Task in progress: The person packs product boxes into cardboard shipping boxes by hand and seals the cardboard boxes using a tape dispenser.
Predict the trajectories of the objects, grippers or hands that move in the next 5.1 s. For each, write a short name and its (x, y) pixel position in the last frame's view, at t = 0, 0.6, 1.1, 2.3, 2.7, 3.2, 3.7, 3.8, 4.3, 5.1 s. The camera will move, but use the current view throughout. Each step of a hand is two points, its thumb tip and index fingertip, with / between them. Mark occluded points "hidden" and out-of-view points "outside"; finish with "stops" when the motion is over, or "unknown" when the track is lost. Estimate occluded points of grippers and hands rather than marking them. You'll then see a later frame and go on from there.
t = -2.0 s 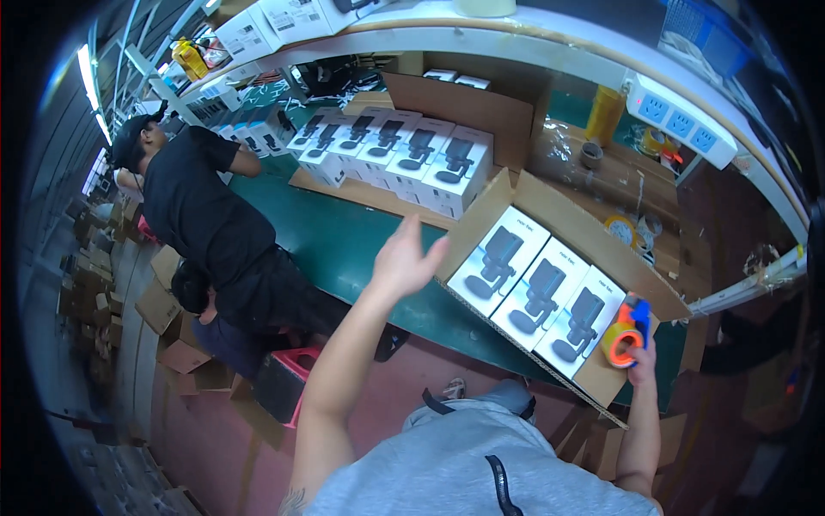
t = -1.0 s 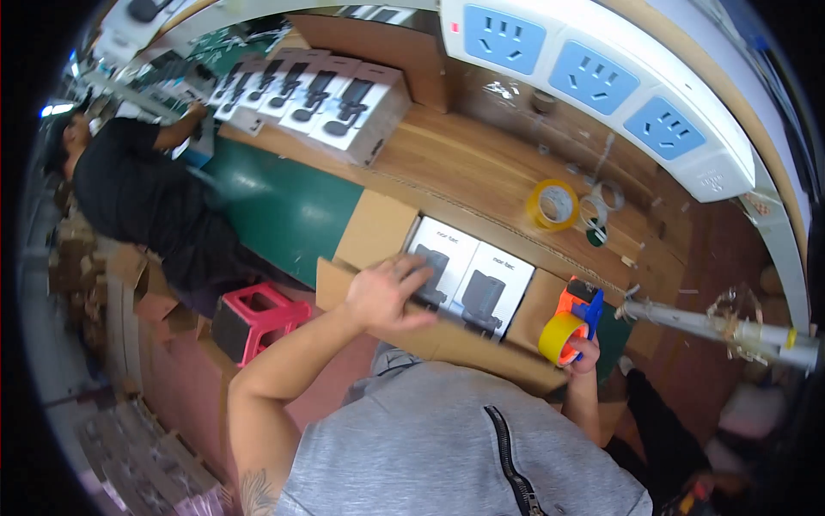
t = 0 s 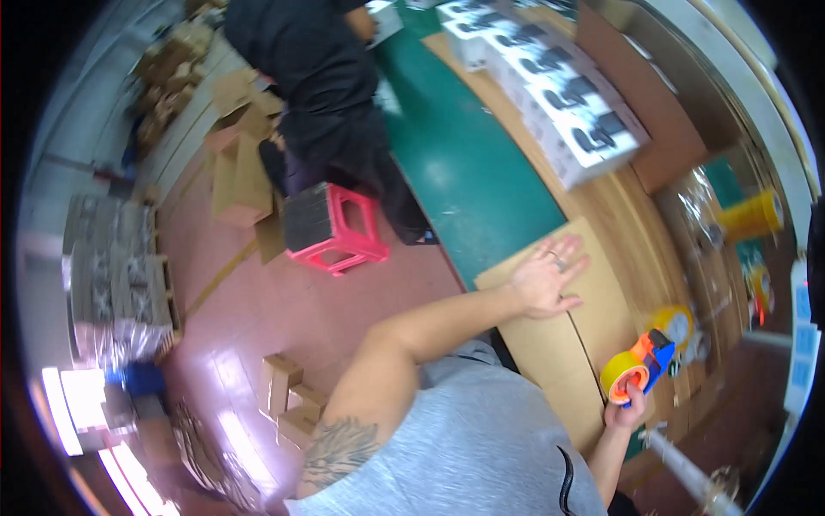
orange and blue tape dispenser: (638, 366) (564, 295) (547, 303) (551, 318) (546, 298) (552, 281) (545, 285) (569, 338) (604, 412) (608, 434)
left hand: (575, 293)/(581, 251) (546, 225)/(537, 209) (545, 258)/(552, 272) (540, 290)/(534, 296) (522, 247)/(516, 250) (519, 230)/(510, 231) (553, 215)/(531, 194) (551, 207)/(524, 185) (573, 264)/(570, 220) (575, 441)/(586, 420)
right hand: (629, 384)/(635, 357) (564, 318)/(574, 284) (538, 327)/(556, 296) (551, 337)/(556, 314) (546, 327)/(551, 297) (557, 318)/(558, 269) (553, 332)/(550, 289) (571, 370)/(571, 328) (608, 437)/(609, 404) (600, 449)/(607, 439)

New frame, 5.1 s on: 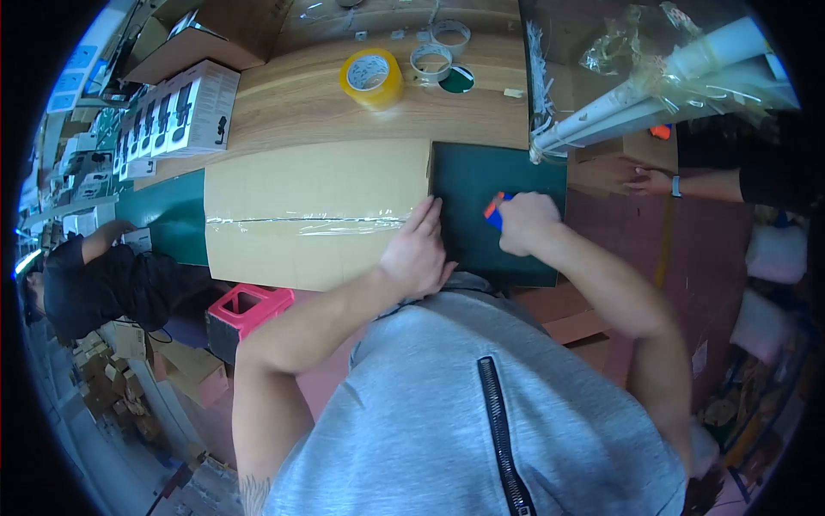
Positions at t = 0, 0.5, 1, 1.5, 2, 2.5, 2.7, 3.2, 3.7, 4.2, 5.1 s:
orange and blue tape dispenser: (500, 210) (464, 142) (453, 200) (427, 224) (420, 271) (468, 297) (489, 290) (294, 235) (254, 183) (255, 219) (261, 285)
light brown cardboard shipping box: (318, 217) (313, 211) (334, 201) (339, 190) (339, 180) (306, 188) (306, 188) (331, 198) (304, 202) (280, 212) (375, 187)
left hand: (452, 263)/(441, 233) (396, 183)/(394, 167) (408, 122)/(395, 126) (465, 136)/(449, 119) (456, 120)/(460, 103) (426, 242)/(431, 225) (403, 246)/(410, 224) (291, 248)/(270, 212) (326, 272)/(303, 232) (261, 168)/(257, 147) (303, 132)/(307, 131)
right hand: (511, 232)/(513, 214) (477, 145)/(490, 104) (444, 198)/(470, 170) (416, 270)/(435, 234) (414, 305)/(429, 273) (472, 300)/(483, 275) (491, 297)/(507, 275) (289, 247)/(308, 200) (241, 178)/(261, 155) (255, 249)/(269, 221) (259, 311)/(267, 278)

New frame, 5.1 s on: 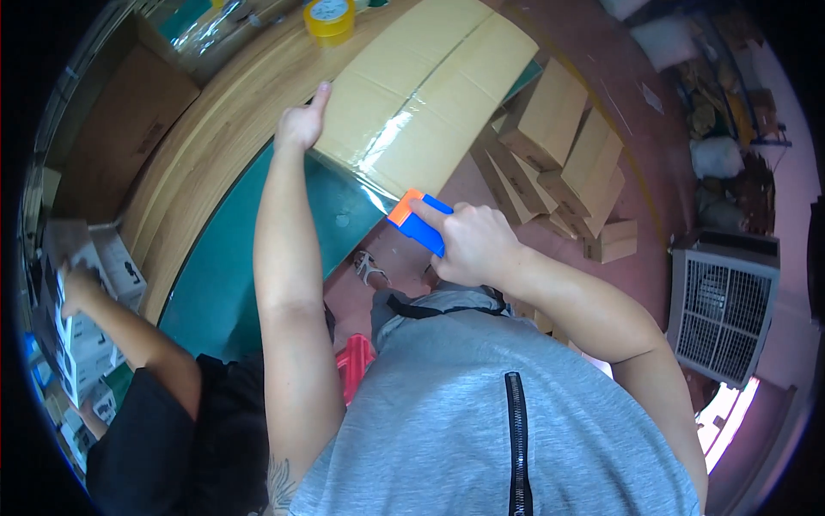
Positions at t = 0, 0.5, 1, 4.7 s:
orange and blue tape dispenser: (420, 222) (463, 220) (562, 177) (617, 113)
light brown cardboard shipping box: (419, 93) (417, 96) (428, 95) (576, 108)
left hand: (326, 84)/(307, 112) (311, 91)/(294, 103) (405, 182)/(374, 155) (571, 176)/(564, 159)
right hand: (444, 250)/(420, 208) (468, 234)/(469, 218) (569, 172)/(562, 165) (624, 112)/(618, 105)

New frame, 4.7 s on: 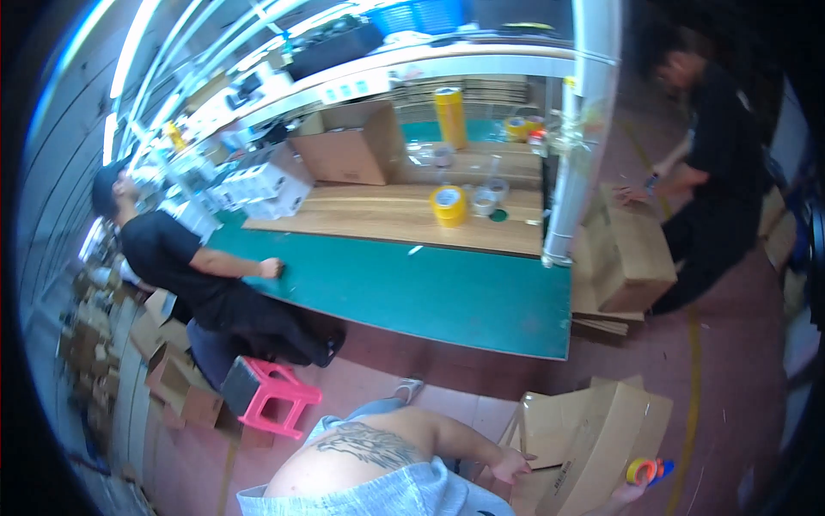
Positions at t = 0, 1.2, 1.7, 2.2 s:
orange and blue tape dispenser: (648, 472) (408, 329) (412, 357) (403, 348)
open brown cardboard shipping box: (351, 148) (350, 164) (350, 176) (348, 180)
left hand: (514, 479)/(533, 465) (374, 124)/(370, 114) (344, 164)/(338, 171) (335, 178)/(329, 184)
right hand: (655, 475)/(661, 464) (400, 337)/(414, 326) (405, 361)/(418, 358) (401, 347)/(418, 338)

